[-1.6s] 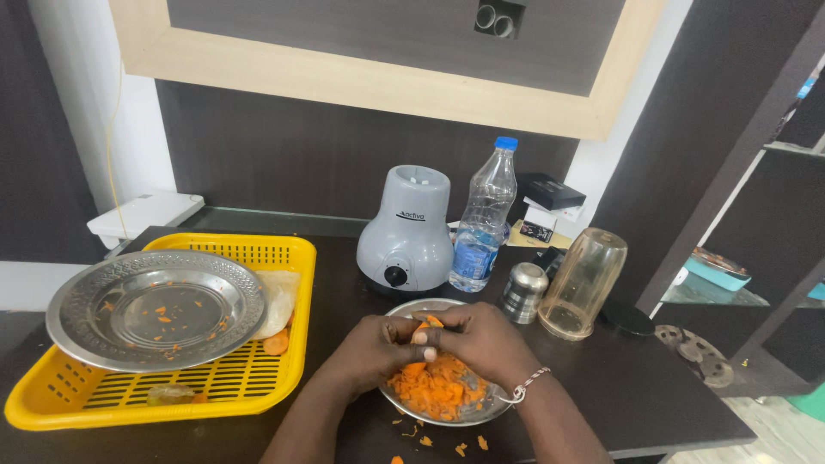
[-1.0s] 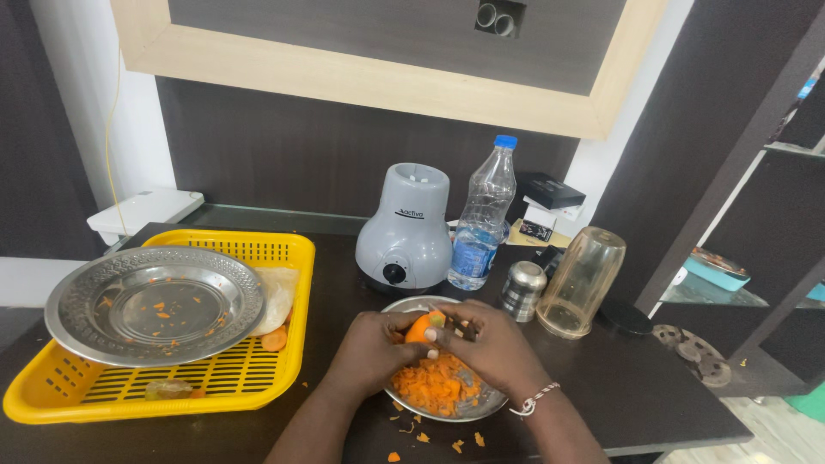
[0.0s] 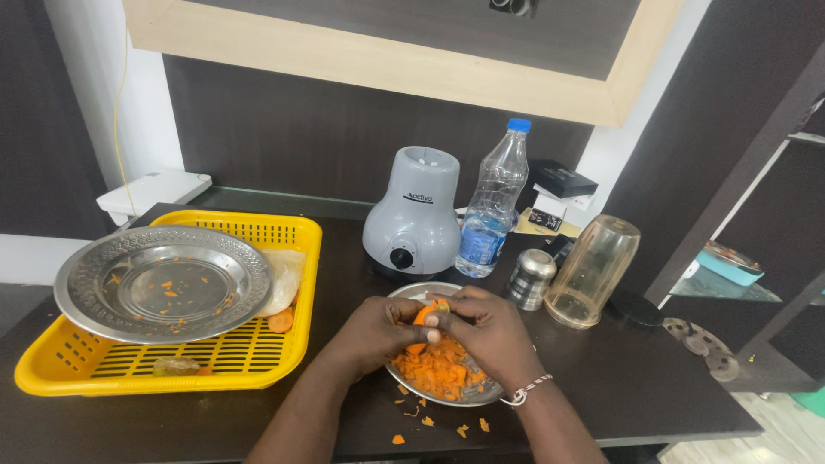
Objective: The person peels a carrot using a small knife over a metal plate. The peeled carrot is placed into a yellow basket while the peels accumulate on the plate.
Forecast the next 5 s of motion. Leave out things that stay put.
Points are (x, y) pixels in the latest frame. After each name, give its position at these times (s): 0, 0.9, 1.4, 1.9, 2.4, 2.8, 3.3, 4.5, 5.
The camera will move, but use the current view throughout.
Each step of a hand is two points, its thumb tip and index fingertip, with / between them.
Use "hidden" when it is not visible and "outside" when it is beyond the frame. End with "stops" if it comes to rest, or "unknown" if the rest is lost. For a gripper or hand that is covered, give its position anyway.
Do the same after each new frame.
orange carrot: (428, 317) (426, 311) (426, 309) (430, 307) (431, 300) (418, 307) (424, 312) (430, 314) (427, 321)
small knife with pink handle: (445, 304) hidden hidden (298, 261) (307, 265) (421, 296) (550, 332) (446, 307) (446, 311)
small carrot end piece: hidden (463, 290) (431, 263) (290, 253) (293, 257) (454, 261) hidden hidden hidden
left hand: (438, 339)/(439, 324) (437, 334)/(439, 300) (433, 330)/(430, 301) (422, 308)/(425, 279) (434, 321)/(429, 282) (432, 327)/(424, 288) (438, 331)/(434, 293) (434, 334)/(439, 310) (437, 340)/(444, 319)
right hand: (432, 320)/(430, 298) (451, 302)/(457, 315) (422, 277)/(427, 284) (286, 267)/(301, 264) (292, 271)/(300, 267) (461, 267)/(465, 278) (501, 317)/(480, 307) (456, 315)/(434, 287) (441, 322)/(433, 293)

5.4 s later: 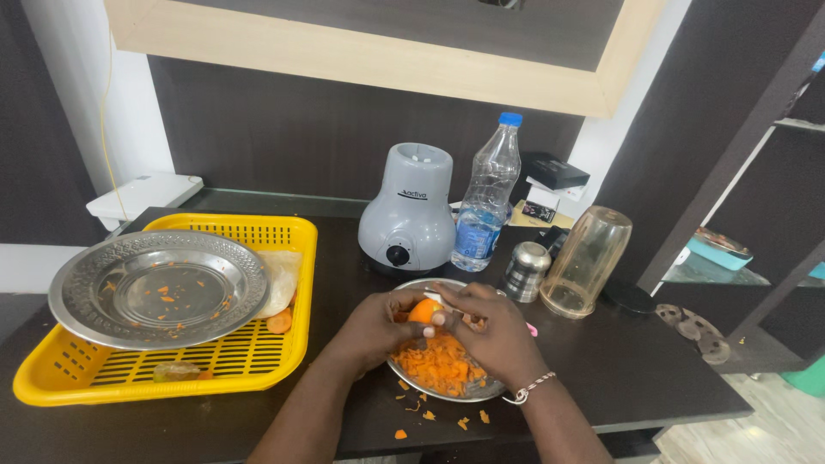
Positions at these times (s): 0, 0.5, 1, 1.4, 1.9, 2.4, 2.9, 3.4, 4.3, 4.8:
small knife with pink handle: (477, 312) (490, 308) (498, 309) (498, 308) (498, 309) (488, 314) (489, 314) (491, 312) (490, 312) (487, 321)
right hand: (437, 318)/(435, 286) (431, 325)/(438, 284) (438, 324)/(442, 297) (435, 322)/(445, 295) (443, 321)/(445, 304) (434, 321)/(438, 293) (437, 317)/(440, 291) (432, 320)/(441, 286) (433, 317)/(438, 288) (434, 315)/(435, 296)

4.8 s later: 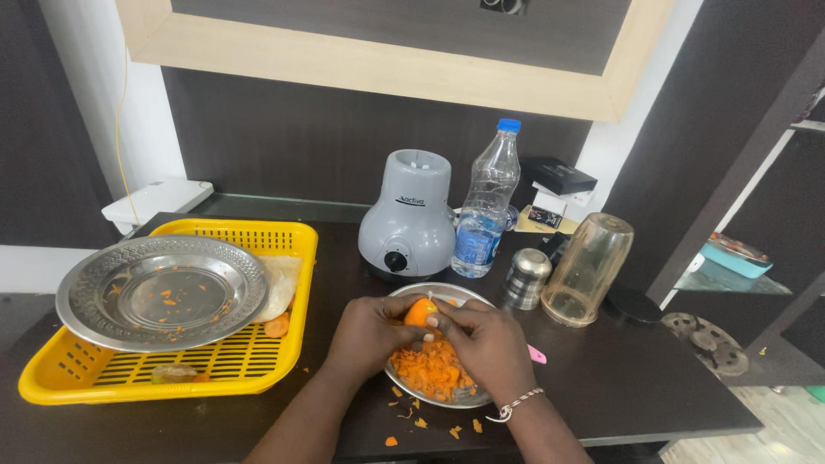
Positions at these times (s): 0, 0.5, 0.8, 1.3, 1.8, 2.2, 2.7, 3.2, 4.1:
small knife with pink handle: (485, 329) (485, 326) (484, 325) (478, 327) (469, 317) (469, 316) (475, 318) (496, 302) (554, 351)
left hand: (429, 336)/(429, 303) (428, 339)/(419, 305) (433, 344)/(433, 317) (428, 338)/(435, 316) (425, 338)/(434, 326) (425, 330)/(437, 312) (424, 330)/(433, 310) (424, 320)/(428, 300) (428, 319)/(423, 284)
right hand: (431, 322)/(434, 302) (427, 327)/(433, 297) (429, 326)/(434, 298) (424, 323)/(425, 292) (422, 323)/(418, 300) (419, 326)/(418, 295) (421, 325)/(424, 291) (467, 288)/(479, 256) (486, 339)/(498, 313)

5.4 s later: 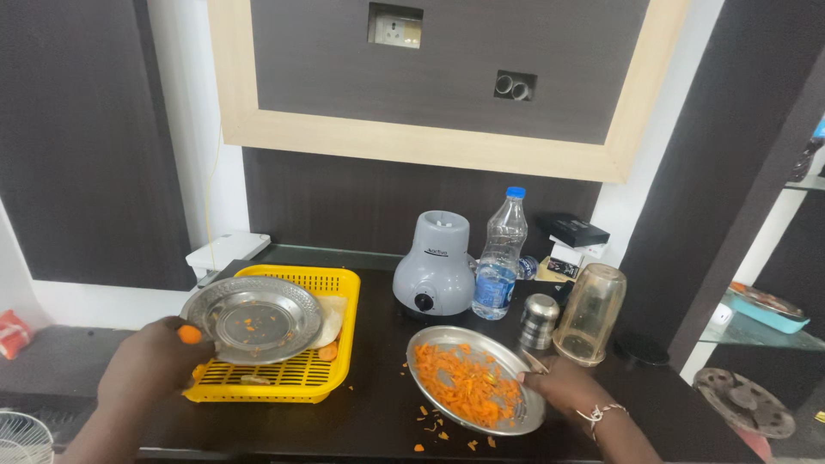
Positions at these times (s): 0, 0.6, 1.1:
orange carrot: (191, 340) (103, 326) (89, 351)
small knife with pink handle: (538, 366) (461, 337) (381, 320)
small plain steel plate: (474, 380) (387, 372) (293, 353)
large steel plate with embossed rim: (251, 320) (196, 286) (194, 308)
left hand: (212, 347)/(188, 340) (155, 312)/(136, 308) (141, 341)/(127, 333)
right hand: (519, 377)/(528, 374) (442, 349)/(449, 357) (357, 319)/(362, 343)

